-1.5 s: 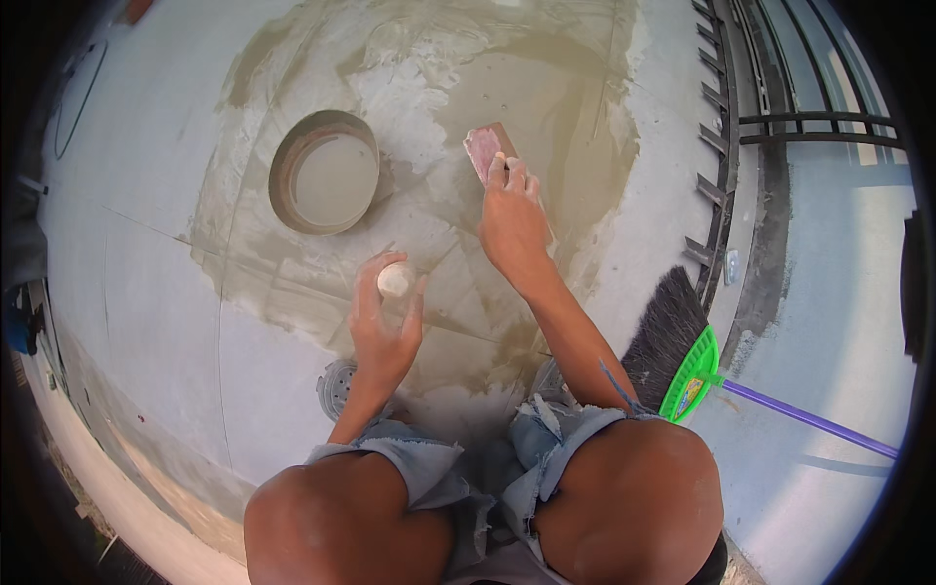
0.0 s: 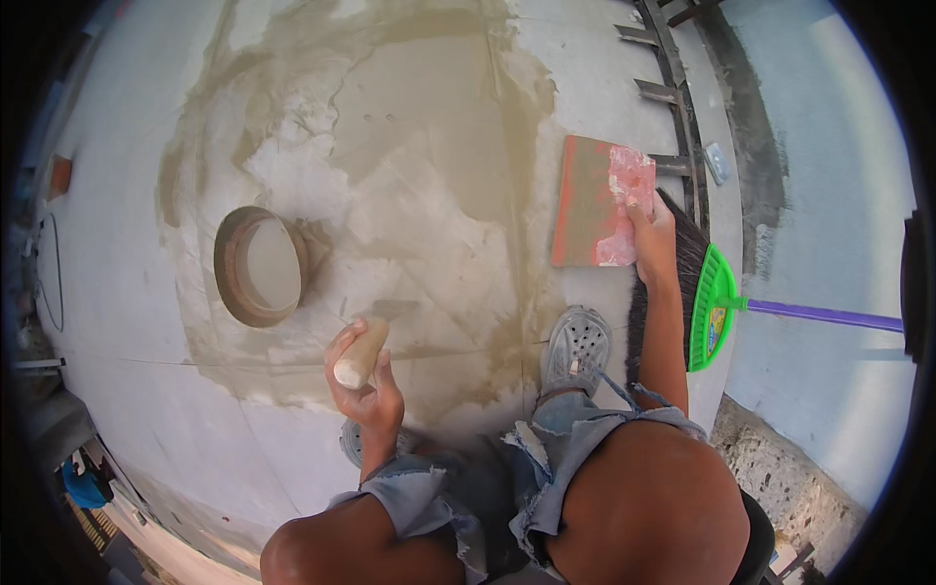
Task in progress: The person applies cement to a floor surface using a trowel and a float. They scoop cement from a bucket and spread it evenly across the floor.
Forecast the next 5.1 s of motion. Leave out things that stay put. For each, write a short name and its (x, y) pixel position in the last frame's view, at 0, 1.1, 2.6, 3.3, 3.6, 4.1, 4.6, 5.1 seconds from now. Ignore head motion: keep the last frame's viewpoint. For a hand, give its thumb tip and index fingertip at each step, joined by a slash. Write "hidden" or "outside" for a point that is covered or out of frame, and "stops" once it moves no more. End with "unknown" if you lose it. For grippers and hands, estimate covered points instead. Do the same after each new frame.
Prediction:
red plastic cement spreader: (603, 203) (588, 197) (457, 87) (588, 138) (563, 96) (577, 121) (572, 142) (589, 176)
wooden-handled putty knife: (369, 339) (374, 330) (378, 327) (373, 321) (375, 317) (379, 313) (394, 307) (382, 324)
left hand: (381, 349)/(347, 332) (391, 330)/(361, 313) (395, 326)/(366, 309) (389, 325)/(359, 306) (387, 323)/(361, 302) (395, 322)/(365, 300) (406, 331)/(366, 312) (390, 371)/(364, 352)
right hand: (628, 197)/(628, 178) (602, 195)/(610, 174) (456, 76)/(472, 52) (604, 131)/(608, 116) (578, 90)/(582, 76) (589, 113)/(594, 95) (588, 135)/(592, 119) (606, 173)/(610, 156)

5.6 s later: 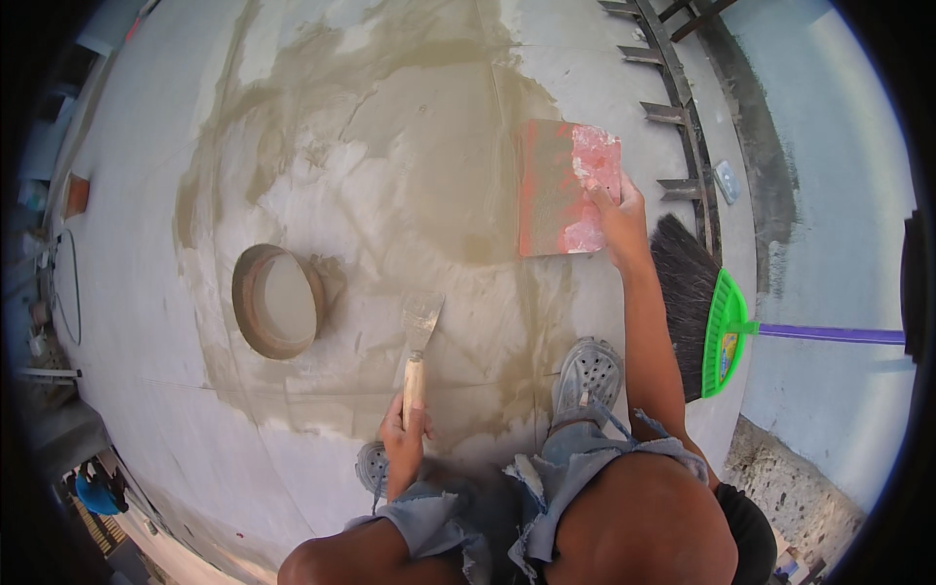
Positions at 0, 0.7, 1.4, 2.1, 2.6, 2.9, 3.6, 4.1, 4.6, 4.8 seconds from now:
red plastic cement spreader: (567, 189) (611, 205) (575, 232) (455, 172) (442, 172) (477, 72) (603, 181) (560, 117) (568, 133) (552, 110)
wooden-handled putty knife: (415, 361) (475, 340) (449, 249) (379, 305) (390, 306) (388, 306) (396, 308) (400, 307) (412, 307) (416, 309)
left hand: (416, 402)/(421, 396) (461, 385)/(454, 369) (443, 296)/(448, 300) (379, 356)/(389, 359) (392, 355)/(400, 355) (391, 357)/(399, 356) (395, 356)/(403, 357) (403, 355)/(407, 357) (414, 352)/(416, 355) (417, 354)/(419, 358)
right hand: (589, 184)/(591, 166) (627, 208)/(630, 184) (594, 241)/(592, 211) (415, 196)/(415, 149) (406, 189)/(408, 141) (487, 117)/(490, 81) (619, 172)/(621, 157) (577, 105)/(579, 93) (583, 120)/(584, 108) (570, 101)/(571, 90)

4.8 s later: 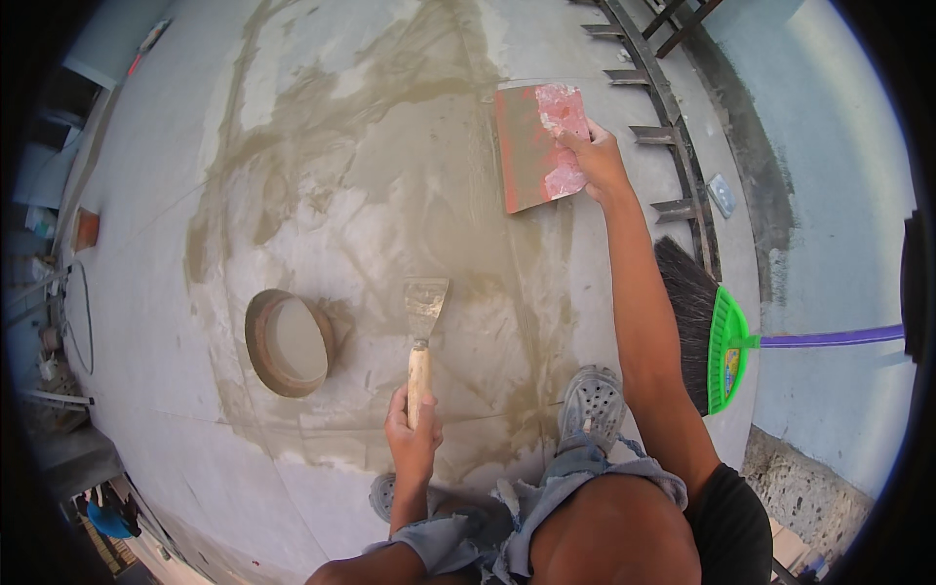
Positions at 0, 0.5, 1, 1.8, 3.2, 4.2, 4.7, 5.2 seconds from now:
red plastic cement spreader: (540, 145) (598, 257) (577, 229) (591, 244) (456, 283) (509, 308) (540, 236) (512, 328)
wooden-handled putty knife: (420, 348) (411, 345) (412, 347) (411, 347) (395, 349) (398, 351) (403, 345) (404, 344)
left hand: (423, 391)/(425, 394) (420, 392)/(420, 386) (421, 395)/(418, 386) (418, 389)/(421, 389) (402, 393)/(407, 397) (406, 395)/(411, 396) (410, 396)/(411, 386) (416, 393)/(416, 385)
right hand: (556, 135)/(556, 123) (612, 250)/(614, 233) (592, 223)/(593, 206) (602, 239)/(602, 223) (463, 287)/(465, 262) (525, 305)/(520, 284) (555, 233)/(550, 213) (529, 322)/(525, 303)

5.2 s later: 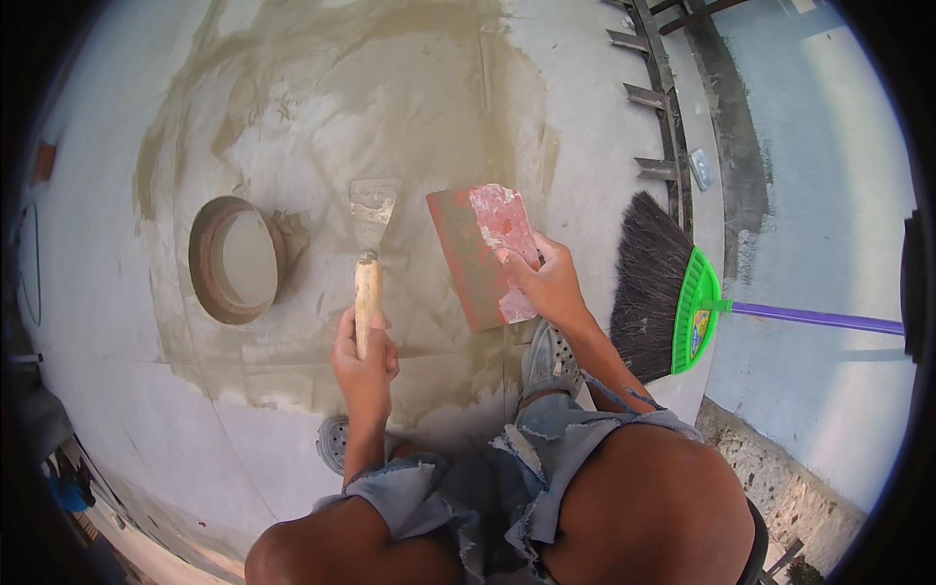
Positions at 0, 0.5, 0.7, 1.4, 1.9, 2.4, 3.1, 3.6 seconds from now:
red plastic cement spreader: (486, 256) (588, 199) (569, 235) (538, 248) (515, 217) (515, 203) (550, 137) (575, 176)
wooden-handled putty knife: (367, 262) (364, 265) (362, 265) (375, 268) (391, 268) (389, 266) (381, 266) (379, 268)
left hand: (377, 317)/(376, 311) (373, 323)/(370, 313) (373, 320)/(370, 311) (388, 318)/(382, 306) (397, 321)/(393, 313) (395, 319)/(392, 313) (390, 317)/(388, 313) (386, 318)/(384, 313)
right hand: (505, 251)/(500, 232) (606, 197)/(605, 182) (587, 242)/(592, 222) (551, 268)/(559, 237) (525, 223)/(530, 181) (529, 208)/(537, 162) (557, 154)/(578, 122) (589, 189)/(610, 158)

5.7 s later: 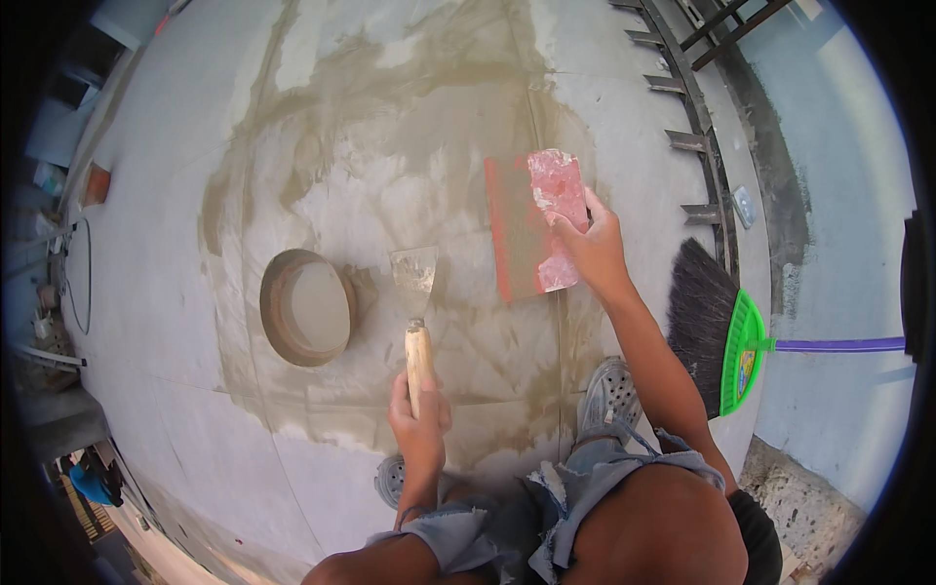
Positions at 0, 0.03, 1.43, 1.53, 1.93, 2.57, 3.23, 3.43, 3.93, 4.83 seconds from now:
red plastic cement spreader: (535, 225) (530, 215) (456, 122) (454, 131) (476, 154) (516, 194) (611, 245) (629, 332) (620, 337) (619, 314)
wooden-handled putty knife: (417, 328) (419, 327) (423, 427) (425, 421) (429, 415) (428, 378) (440, 365) (430, 368) (434, 369) (439, 366)
left hand: (425, 378)/(426, 370) (426, 378)/(427, 370) (429, 474)/(422, 459) (430, 470)/(422, 455) (428, 461)/(423, 448) (426, 426)/(425, 417) (439, 414)/(432, 401) stops
right hand: (558, 214)/(560, 187) (552, 201)/(552, 177) (482, 93)/(461, 102) (479, 99)/(457, 111) (500, 135)/(476, 151) (550, 172)/(512, 196) (631, 243)/(627, 205) (636, 298)/(610, 240) (616, 296)/(593, 260) (608, 268)/(591, 230)

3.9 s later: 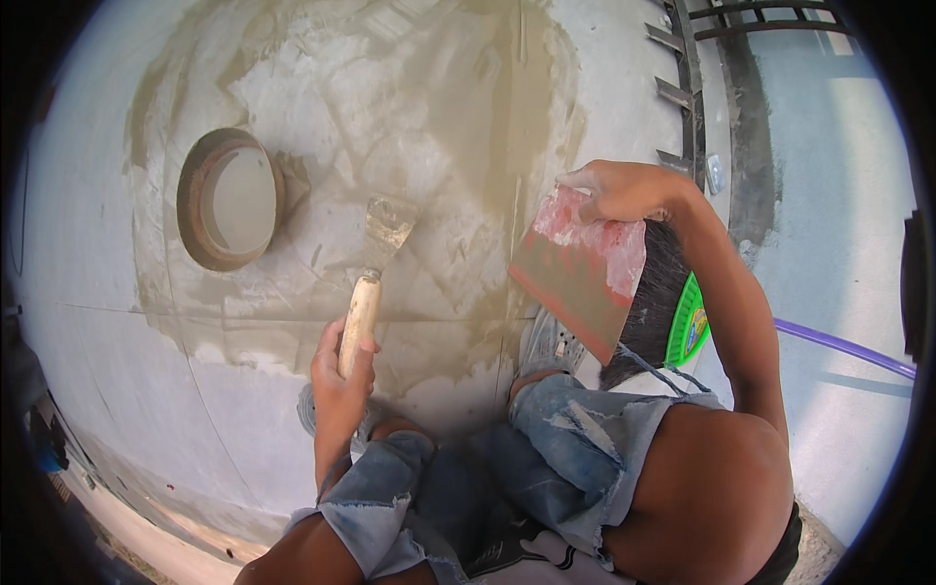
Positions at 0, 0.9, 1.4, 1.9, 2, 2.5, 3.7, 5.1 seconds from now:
red plastic cement spreader: (581, 269) (584, 242) (576, 254) (570, 265) (569, 265) (566, 267) (565, 188) (586, 95)
wooden-handled putty knife: (370, 279) (376, 276) (388, 276) (393, 275) (392, 273) (393, 273) (398, 274) (407, 260)
left hand: (370, 335)/(361, 321) (373, 332)/(363, 317) (382, 333)/(372, 314) (384, 333)/(374, 313) (383, 331)/(374, 313) (385, 332)/(376, 313) (388, 329)/(381, 313) (398, 315)/(392, 298)
right hand: (584, 223)/(560, 185) (582, 189)/(564, 152) (574, 201)/(557, 167) (568, 205)/(558, 199) (566, 205)/(556, 202) (562, 210)/(550, 209) (551, 139)/(549, 142) (617, 84)/(655, 66)

